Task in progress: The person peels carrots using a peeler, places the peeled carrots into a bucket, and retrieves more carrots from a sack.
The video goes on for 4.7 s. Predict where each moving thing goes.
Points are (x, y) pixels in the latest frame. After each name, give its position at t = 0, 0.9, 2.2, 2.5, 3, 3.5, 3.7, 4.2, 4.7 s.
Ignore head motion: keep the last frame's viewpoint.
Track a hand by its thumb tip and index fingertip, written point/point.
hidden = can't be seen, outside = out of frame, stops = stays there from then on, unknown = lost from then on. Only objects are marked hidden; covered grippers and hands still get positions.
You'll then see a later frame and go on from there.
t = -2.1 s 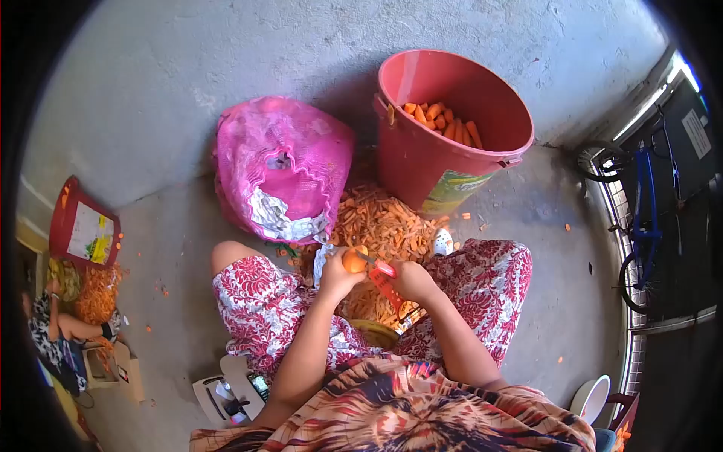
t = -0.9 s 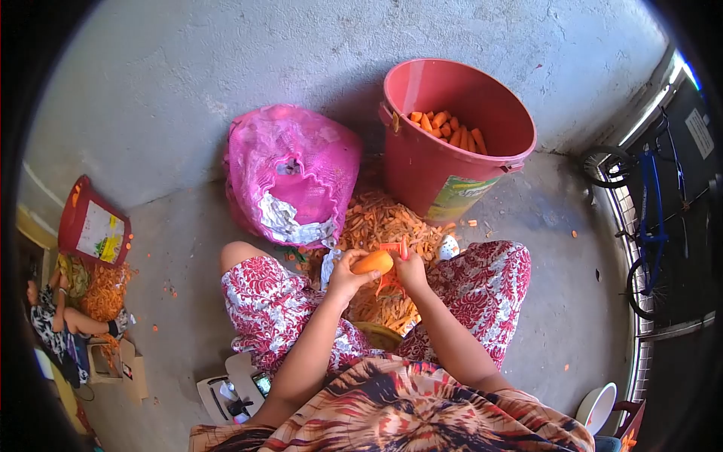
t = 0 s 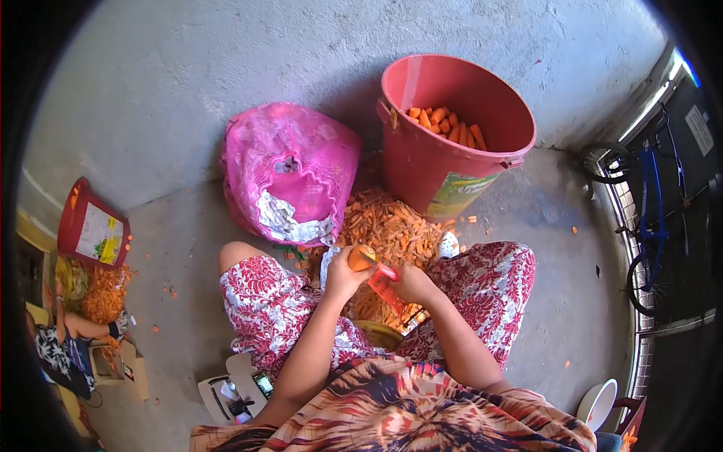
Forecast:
short thick carrot: (361, 259) (363, 271) (443, 103) (466, 117) stops
orange plastic peeler-grater: (387, 294) (389, 298) (383, 301) (408, 259) (390, 229) (382, 238) (379, 237) stops
red-handled knife: (382, 268) (386, 275) (370, 278) (389, 234) (372, 212) (359, 224) (357, 224) stops
left hand: (375, 268)/(358, 247) (374, 283)/(368, 262) (410, 131)/(406, 130) (297, 177)/(294, 179) (291, 187)/(287, 187) (292, 190)/(286, 190) (272, 169)/(262, 170) (256, 172)/(248, 178) (249, 176)/(241, 183)
right hand: (391, 282)/(392, 279) (393, 287)/(394, 287) (383, 291)/(386, 294) (409, 244)/(410, 239) (389, 216)/(388, 215) (376, 226)/(377, 225) (374, 226)/(375, 224) stops

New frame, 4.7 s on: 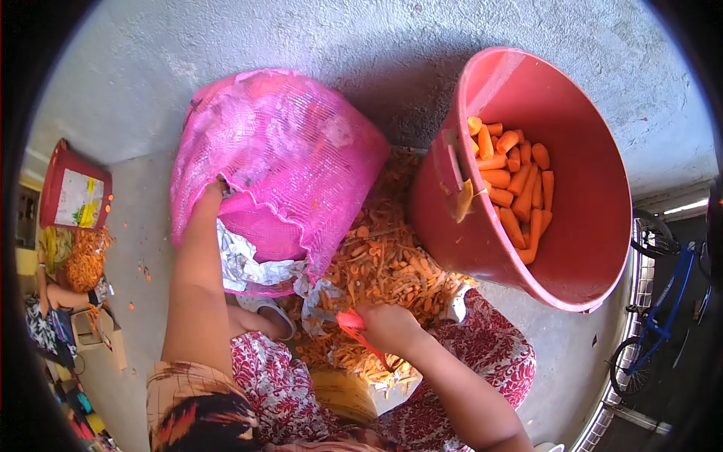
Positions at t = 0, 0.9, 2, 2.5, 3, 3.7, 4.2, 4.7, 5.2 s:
long tapered carrot: hidden (227, 199) (341, 411) outside (341, 443) (339, 430) (341, 438) stops
orange plastic peeler-grater: (367, 345) (366, 348) (391, 413) outside (452, 416) (393, 431) (360, 447) (411, 416) (355, 437)
red-handled knife: (340, 319) (338, 317) (450, 407) outside (498, 416) (442, 430) (406, 444) (472, 413) (391, 432)
left hand: (224, 171)/(215, 176) (224, 198)/(226, 194) (334, 391)/(358, 399) (345, 446)/(372, 447) (333, 432)/(359, 437) (336, 424)/(351, 417) (340, 415)/(363, 432) (340, 428)/(361, 441) (339, 415)/(367, 424)
right hand: (363, 328)/(369, 319) (367, 331)/(369, 321) (415, 407)/(407, 401) outside (473, 412)/(466, 418) (416, 429)/(408, 421) (378, 443)/(374, 438) (435, 412)/(427, 408) (368, 431)/(371, 429)

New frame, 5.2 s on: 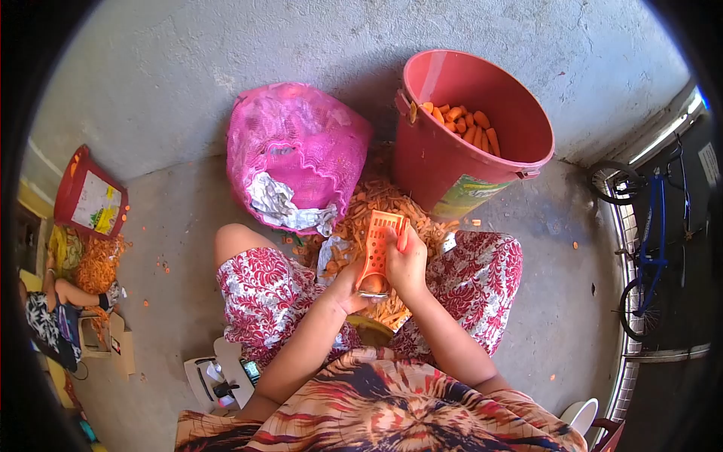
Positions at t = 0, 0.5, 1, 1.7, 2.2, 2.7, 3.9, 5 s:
orange plastic peeler-grater: (380, 249) (406, 226) (379, 250) (397, 244) (388, 247) (434, 207) (394, 240) (387, 251)
red-handled knife: (404, 231) (438, 209) (408, 230) (430, 230) (422, 231) (468, 198) (427, 226) (411, 240)
left hand: (365, 246)/(387, 257) (360, 252)/(380, 265) (361, 244)/(384, 255) (364, 252)/(383, 257) (370, 250)/(389, 251) (368, 265)/(387, 276) (365, 256)/(381, 263) (367, 258)/(384, 260)
right hand: (388, 230)/(390, 236) (416, 211)/(412, 212) (390, 231)/(386, 231) (409, 226)/(403, 230) (401, 230)/(396, 234) (446, 197)/(441, 199) (404, 226)/(404, 228) (399, 236)/(401, 240)

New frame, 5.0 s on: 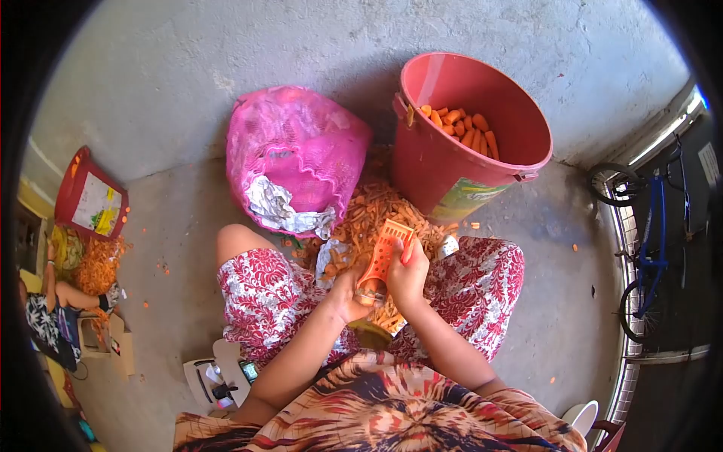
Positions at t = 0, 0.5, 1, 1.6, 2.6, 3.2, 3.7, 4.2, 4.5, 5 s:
long tapered carrot: (366, 285) (368, 278) (368, 280) (368, 283) (366, 282) (366, 278) (366, 286) (381, 286) (367, 284) (366, 272)
orange plastic peeler-grater: (385, 257) (415, 233) (383, 256) (398, 243) (382, 255) (415, 231) (382, 257) (445, 213) (402, 242) (411, 240)
red-handled knife: (410, 245) (449, 223) (412, 239) (434, 227) (413, 236) (449, 218) (412, 241) (478, 203) (436, 229) (441, 226)
left hand: (366, 263)/(382, 265) (363, 264)/(379, 268) (367, 256)/(384, 257) (367, 265)/(382, 269) (362, 257)/(380, 257) (361, 260)/(377, 269) (363, 261)/(380, 262) (373, 270)/(386, 284) (373, 275)/(377, 269) (376, 282)/(369, 268)
right hand: (397, 241)/(400, 245) (427, 221)/(427, 225) (395, 239)/(392, 242) (412, 227)/(408, 229) (392, 238)/(389, 238) (428, 216)/(423, 216) (392, 241)/(390, 246) (461, 200)/(456, 203) (418, 230)/(415, 234) (425, 223)/(424, 235)

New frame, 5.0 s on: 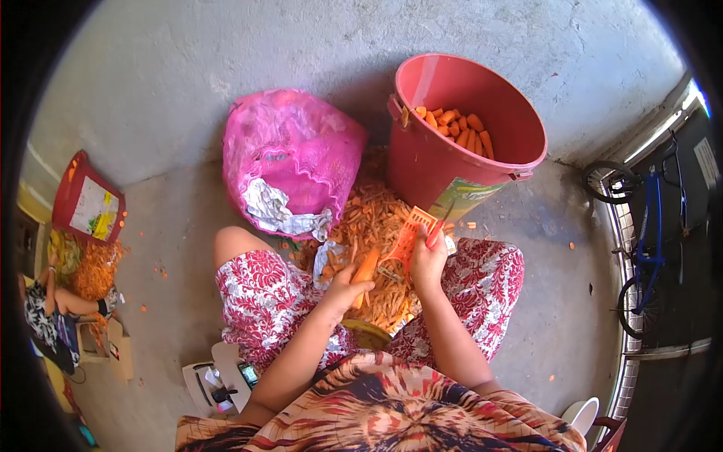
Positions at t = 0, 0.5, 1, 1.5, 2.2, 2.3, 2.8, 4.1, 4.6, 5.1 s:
long tapered carrot: (364, 275) (348, 261) (352, 261) (358, 258) (351, 256) (357, 262) (361, 265) (354, 264) (353, 264) (345, 269)
orange plastic peeler-grater: (409, 242) (387, 286) (387, 287) (370, 299) (387, 277) (384, 287) (380, 302) (379, 287) (372, 292) (376, 287)
red-handled knife: (438, 227) (382, 261) (384, 263) (365, 280) (390, 254) (379, 260) (373, 280) (375, 260) (368, 273) (370, 260)
left hand: (375, 284)/(368, 270) (358, 265)/(343, 262) (359, 266)/(347, 263) (363, 264)/(354, 248) (358, 265)/(348, 256) (362, 274)/(351, 262) (370, 276)/(365, 265) (361, 271)/(356, 261) (365, 270)/(361, 263) (336, 245)/(360, 247)
right hand: (422, 225)/(421, 237) (389, 279)/(388, 274) (387, 280)/(386, 276) (367, 295)/(372, 295) (384, 269)/(385, 268) (384, 277)/(382, 272) (372, 289)/(382, 290) (378, 275)/(378, 274) (373, 285)/(376, 286) (378, 275)/(379, 274)

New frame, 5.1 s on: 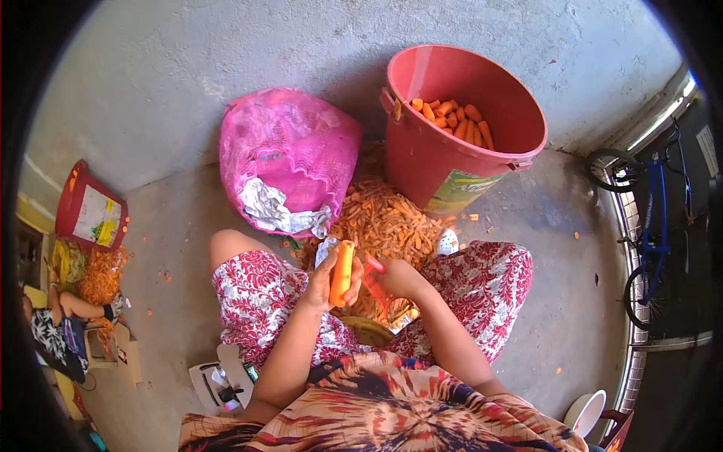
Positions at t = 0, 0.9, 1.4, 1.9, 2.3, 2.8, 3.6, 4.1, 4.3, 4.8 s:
long tapered carrot: (341, 273) (348, 272) (342, 273) (344, 273) (345, 276) (339, 273) (351, 255) (339, 267) (339, 269) (346, 282)
orange plastic peeler-grater: (376, 288) (378, 276) (374, 287) (375, 283) (381, 274) (384, 292) (374, 282) stops
red-handled knife: (369, 260) (374, 251) (365, 262) (368, 257) (382, 250) (371, 267) (383, 249) stops
left hand: (331, 250)/(357, 249) (345, 251)/(357, 261) (340, 251)/(356, 261) (346, 252)/(357, 266) (345, 251)/(357, 265) (338, 248)/(352, 259) (351, 249)/(353, 239) (335, 250)/(342, 250) (333, 251)/(341, 257) (341, 258)/(349, 262)
right hand: (378, 275)/(379, 274) (381, 265)/(385, 264) (382, 277)/(379, 271) (373, 267)/(384, 263) (382, 265)/(387, 266) (385, 281)/(386, 276) (369, 264)/(363, 268) (366, 263)/(357, 268) (368, 262)/(361, 267) (369, 259)/(364, 264)

